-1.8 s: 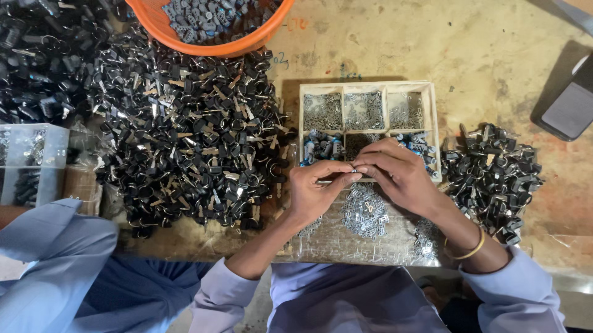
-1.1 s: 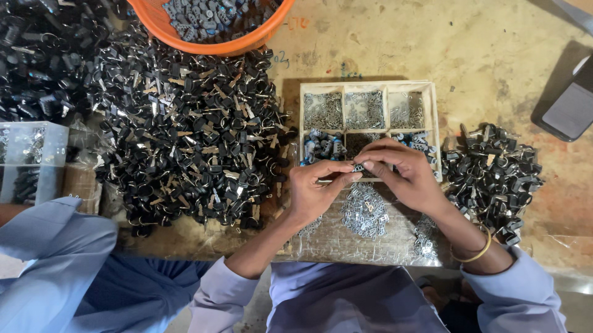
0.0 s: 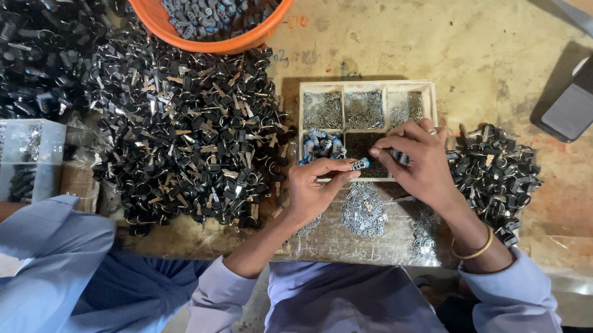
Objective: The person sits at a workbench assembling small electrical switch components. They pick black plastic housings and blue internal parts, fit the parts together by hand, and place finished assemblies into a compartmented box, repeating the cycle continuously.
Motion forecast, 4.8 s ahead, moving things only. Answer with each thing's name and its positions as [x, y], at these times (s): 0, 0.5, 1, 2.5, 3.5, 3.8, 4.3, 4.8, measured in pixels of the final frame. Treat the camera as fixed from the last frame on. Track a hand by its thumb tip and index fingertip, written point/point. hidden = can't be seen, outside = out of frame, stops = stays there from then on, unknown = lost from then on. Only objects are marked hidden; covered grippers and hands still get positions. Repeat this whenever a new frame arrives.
grey lock cylinder with blue cap: [359, 164] [356, 167] [358, 168] [352, 161] [302, 248] [316, 255] stops
left hand: [352, 172]/[350, 165] [355, 174]/[351, 166] [356, 175]/[352, 167] [346, 171]/[342, 164] [301, 258]/[293, 251] [315, 264]/[308, 253] stops
right hand: [376, 155]/[380, 148] [375, 174]/[369, 161] [374, 175]/[368, 164] [409, 187]/[408, 179] [325, 242]/[331, 222] [338, 262]/[338, 239] [333, 263]/[335, 229] [333, 264]/[333, 232]

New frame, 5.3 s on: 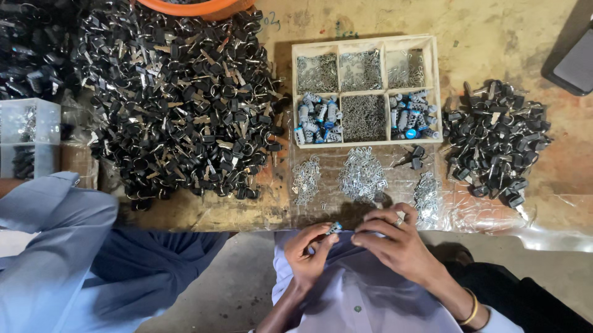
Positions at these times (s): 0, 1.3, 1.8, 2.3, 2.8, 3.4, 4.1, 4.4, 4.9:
grey lock cylinder with blue cap: [334, 228] [339, 229] [332, 227] [338, 226] [341, 225] [320, 223] [346, 226] [351, 225] [345, 226]
left hand: [332, 236]/[326, 227] [336, 239]/[330, 228] [330, 236]/[325, 227] [338, 234]/[332, 225] [340, 234]/[334, 226] [320, 234]/[313, 226] [345, 236]/[339, 227] [348, 235]/[343, 223] [339, 236]/[336, 226]
right hand: [361, 246]/[355, 239] [391, 228]/[404, 205] [394, 248]/[386, 237] [361, 233]/[357, 226] [351, 233]/[349, 224] [339, 238]/[340, 208] [372, 231]/[367, 220] [361, 233]/[360, 217] [368, 227]/[367, 208]

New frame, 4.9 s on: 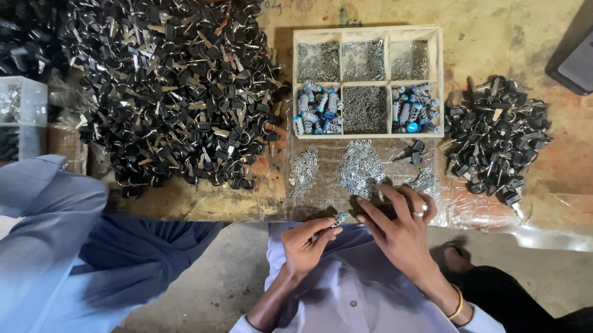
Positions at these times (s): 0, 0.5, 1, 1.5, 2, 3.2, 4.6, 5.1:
grey lock cylinder with blue cap: [340, 219] [333, 216] [334, 215] [338, 216] [313, 213] [359, 225] [349, 217] [347, 215]
left hand: [334, 229]/[331, 219] [333, 226]/[326, 215] [333, 225]/[327, 215] [335, 225]/[330, 215] [312, 224]/[307, 214] [352, 235]/[352, 227] [346, 229]/[341, 220] [345, 225]/[339, 215]
right hand: [363, 221]/[363, 202] [368, 228]/[380, 202] [369, 232]/[366, 221] [348, 224]/[350, 217] [337, 228]/[333, 215] [365, 237]/[367, 230] [359, 228]/[365, 213] [380, 220]/[373, 210]

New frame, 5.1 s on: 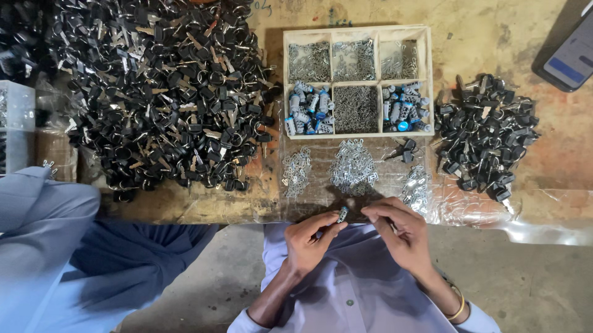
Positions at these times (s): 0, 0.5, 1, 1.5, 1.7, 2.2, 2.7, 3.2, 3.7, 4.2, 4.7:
grey lock cylinder with blue cap: [342, 215] [342, 215] [352, 227] [339, 228] [337, 226] [348, 221] hidden hidden hidden hidden hidden
black-headed keys on a ring: [404, 151] [404, 151] [404, 151] [401, 169] [398, 207] [376, 219] hidden hidden hidden hidden hidden
left hand: [340, 225]/[334, 215] [340, 225]/[335, 214] [343, 238]/[345, 230] [337, 230]/[337, 222] [334, 227]/[333, 221] [346, 224]/[344, 216] [348, 237]/[339, 222] [343, 228]/[337, 217] [336, 224]/[332, 216] [339, 228]/[335, 218] [344, 210]/[342, 202]
right hand: [374, 219]/[367, 209] [355, 223]/[351, 213] [354, 237]/[355, 221] [399, 177]/[409, 164] [397, 212]/[402, 201] [359, 224]/[357, 215] [443, 147]/[445, 138] outside outside outside [446, 117]/[452, 109]

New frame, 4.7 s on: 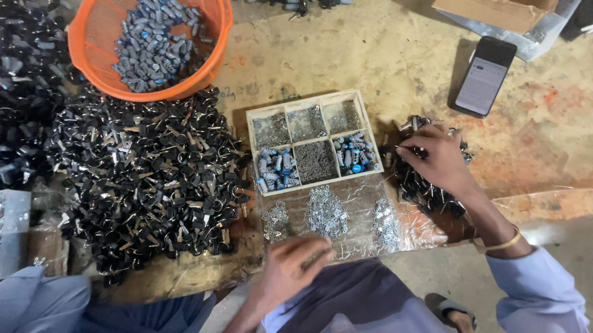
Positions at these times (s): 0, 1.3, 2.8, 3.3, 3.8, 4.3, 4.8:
grey lock cylinder with blue cap: hidden [315, 157] [310, 174] [312, 176] [316, 172] stops
left hand: [331, 253]/[328, 246] [307, 154]/[301, 150] [306, 179]/[306, 167] [316, 183]/[308, 172] stops
right hand: [401, 152]/[404, 145] [343, 173]/[340, 165] [320, 174]/[317, 164] [324, 171]/[316, 167] [328, 169]/[324, 163] [325, 174]/[318, 170] [329, 175]/[322, 170]

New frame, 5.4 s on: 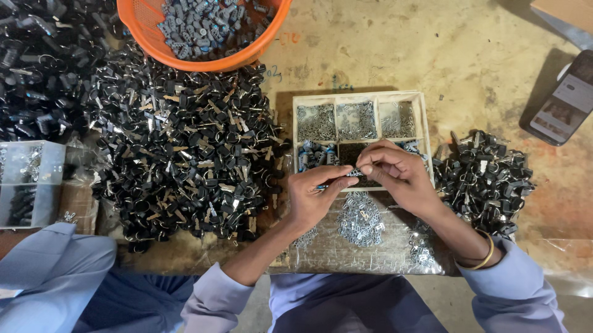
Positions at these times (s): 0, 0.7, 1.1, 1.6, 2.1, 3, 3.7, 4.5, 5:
grey lock cylinder with blue cap: [354, 172] [355, 171] [355, 171] [356, 171] [355, 174] [357, 171] [343, 217] [339, 263] [347, 260]
left hand: [349, 179]/[348, 167] [349, 178]/[346, 170] [350, 177]/[346, 169] [351, 179]/[347, 170] [352, 180]/[348, 171] [351, 179]/[348, 171] [334, 226]/[327, 219] [338, 272]/[333, 260] [343, 269]/[340, 258]
right hand: [366, 170]/[360, 164] [368, 171]/[367, 162] [372, 165]/[369, 156] [371, 161]/[372, 156] [366, 175]/[363, 166] [393, 159]/[377, 134] [395, 253]/[401, 237] [379, 290]/[376, 281] [359, 267]/[363, 251]

